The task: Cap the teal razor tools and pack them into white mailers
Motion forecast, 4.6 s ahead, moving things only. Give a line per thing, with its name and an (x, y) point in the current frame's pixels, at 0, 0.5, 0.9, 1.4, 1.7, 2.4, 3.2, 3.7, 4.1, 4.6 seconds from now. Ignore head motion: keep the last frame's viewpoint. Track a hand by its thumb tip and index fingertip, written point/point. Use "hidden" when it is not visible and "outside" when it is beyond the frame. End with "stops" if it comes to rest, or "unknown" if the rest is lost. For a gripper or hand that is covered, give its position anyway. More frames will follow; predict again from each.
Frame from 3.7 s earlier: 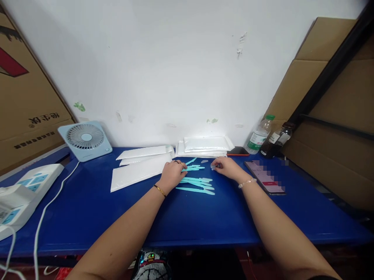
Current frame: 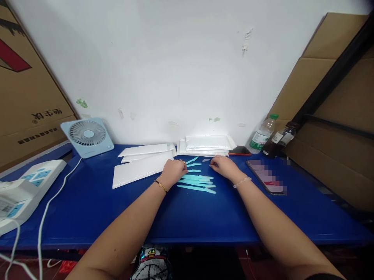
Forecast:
teal razor tool: hidden (194, 164) (194, 165) (195, 165) (196, 166) (196, 172) (196, 172) (196, 172) hidden hidden
teal razor tool: hidden hidden hidden hidden hidden (191, 165) (194, 161) (196, 162) (196, 167) (197, 172)
left hand: (186, 170)/(183, 172) (185, 165)/(185, 168) (186, 165)/(186, 169) (186, 165)/(186, 169) (187, 166)/(187, 169) (186, 168)/(186, 164) (182, 164)/(182, 166) (182, 165)/(183, 167) stops
right hand: (212, 166)/(211, 167) (215, 163)/(212, 159) (209, 161)/(211, 162) (208, 161)/(208, 162) (206, 162)/(206, 163) (218, 163)/(219, 163) (211, 161)/(211, 159) (211, 160)/(209, 159) (207, 166)/(204, 165) (209, 164)/(205, 164)

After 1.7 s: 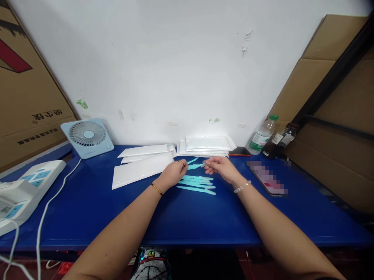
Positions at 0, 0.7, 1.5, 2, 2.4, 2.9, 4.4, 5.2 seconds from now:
teal razor tool: hidden (191, 165) (194, 161) (196, 163) (196, 168) (197, 173) hidden hidden
left hand: (187, 167)/(187, 170) (186, 169)/(186, 165) (183, 165)/(182, 167) (182, 166)/(183, 168) (185, 168)/(185, 171) (185, 170)/(185, 170) (186, 162)/(179, 175) (188, 163)/(178, 175)
right hand: (206, 163)/(206, 164) (218, 164)/(219, 164) (211, 162)/(211, 160) (211, 161)/(210, 160) (208, 167)/(205, 165) stops

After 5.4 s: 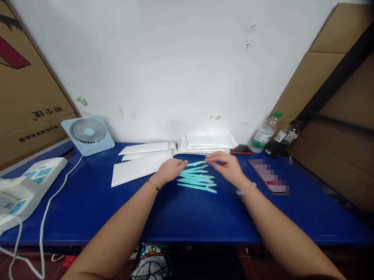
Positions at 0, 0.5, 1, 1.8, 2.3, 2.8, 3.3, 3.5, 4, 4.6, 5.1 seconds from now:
white bubble mailer: (142, 168) (142, 168) (142, 168) (142, 168) (145, 166) (165, 158) (185, 175) (183, 191) (184, 190) (182, 195) (193, 182)
bunch of teal razors: (198, 179) (198, 179) (201, 177) (217, 158) (224, 162) (278, 90) (234, 113) (213, 139) (208, 151) hidden hidden
left hand: (188, 161)/(179, 172) (193, 164)/(186, 175) (196, 184)/(193, 173) (211, 171)/(207, 163) (157, 176)/(151, 155) (162, 143)/(182, 147) (184, 159)/(204, 162) (188, 159)/(207, 163) (188, 160)/(204, 169) (191, 161)/(208, 173) (192, 170)/(197, 171)
right hand: (210, 162)/(206, 162) (206, 167)/(199, 167) (214, 164)/(210, 161) (209, 152)/(207, 157) (213, 154)/(217, 158) (271, 65)/(248, 103) (221, 103)/(216, 125) (199, 142)/(199, 146) (210, 148)/(204, 150) (203, 159)/(200, 154) (213, 151)/(213, 146)

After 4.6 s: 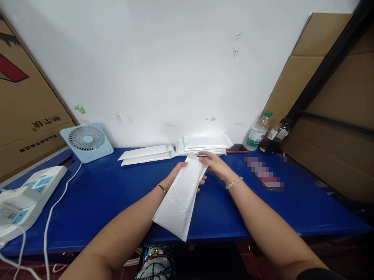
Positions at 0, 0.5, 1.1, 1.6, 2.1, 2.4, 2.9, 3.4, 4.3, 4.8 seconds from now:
white bubble mailer: (181, 196) (191, 183) (185, 178) (204, 141) stops
white bubble mailer: (145, 152) (145, 152) (145, 152) (141, 153) (144, 153) (145, 153) (147, 152) (150, 158) (157, 174) (170, 157)
left hand: (188, 163)/(205, 174) (190, 172)/(195, 172) (188, 167)/(195, 173) (161, 160)/(162, 152) (147, 158)/(147, 149) (132, 156)/(125, 152) (124, 152)/(115, 148) unknown
right hand: (199, 160)/(197, 155) (209, 152)/(209, 147) (210, 169)/(203, 156) (218, 133)/(218, 134) (211, 142)/(217, 132) (202, 145)/(199, 139) (201, 151)/(202, 136) (191, 183)/(190, 157) (185, 189)/(183, 160) (194, 187)/(190, 161)

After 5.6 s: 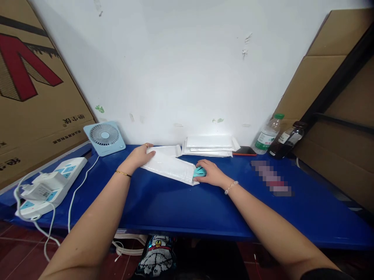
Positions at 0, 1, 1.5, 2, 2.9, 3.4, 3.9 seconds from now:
white bubble mailer: (168, 166) (139, 139) (142, 146) (145, 150) (167, 162) stops
bunch of teal razors: (199, 171) (191, 172) (189, 172) (186, 176) (193, 182) (196, 183) (195, 185)
left hand: (154, 153)/(152, 146) (131, 122)/(124, 102) unknown
right hand: (196, 179)/(196, 169) (194, 176)/(195, 172) (194, 176)/(195, 172) (194, 179)/(195, 175) (214, 196)/(209, 176) (208, 185)/(209, 177) (204, 173)/(205, 175)

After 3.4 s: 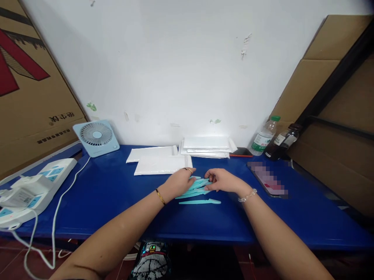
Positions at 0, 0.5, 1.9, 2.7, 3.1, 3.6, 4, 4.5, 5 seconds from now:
teal razor tool: hidden hidden hidden hidden hidden (202, 184) (198, 176) hidden hidden
teal razor tool: hidden hidden hidden hidden hidden (195, 188) (195, 188) (199, 181) (201, 175)
left hand: (195, 179)/(196, 172) (188, 176)/(188, 177) (194, 176)/(191, 177) (195, 182)/(193, 183) (195, 178)/(193, 176) (197, 185)/(194, 185) (196, 182)/(193, 177) (196, 179)/(193, 182) (196, 173)/(194, 176)
right hand: (206, 188)/(206, 180) (201, 175)/(202, 177) (205, 175)/(207, 176) (207, 182)/(210, 181) (213, 173)/(214, 173) (211, 187)/(212, 185) (213, 176)/(214, 174) (205, 184)/(207, 184) (209, 174)/(209, 177)

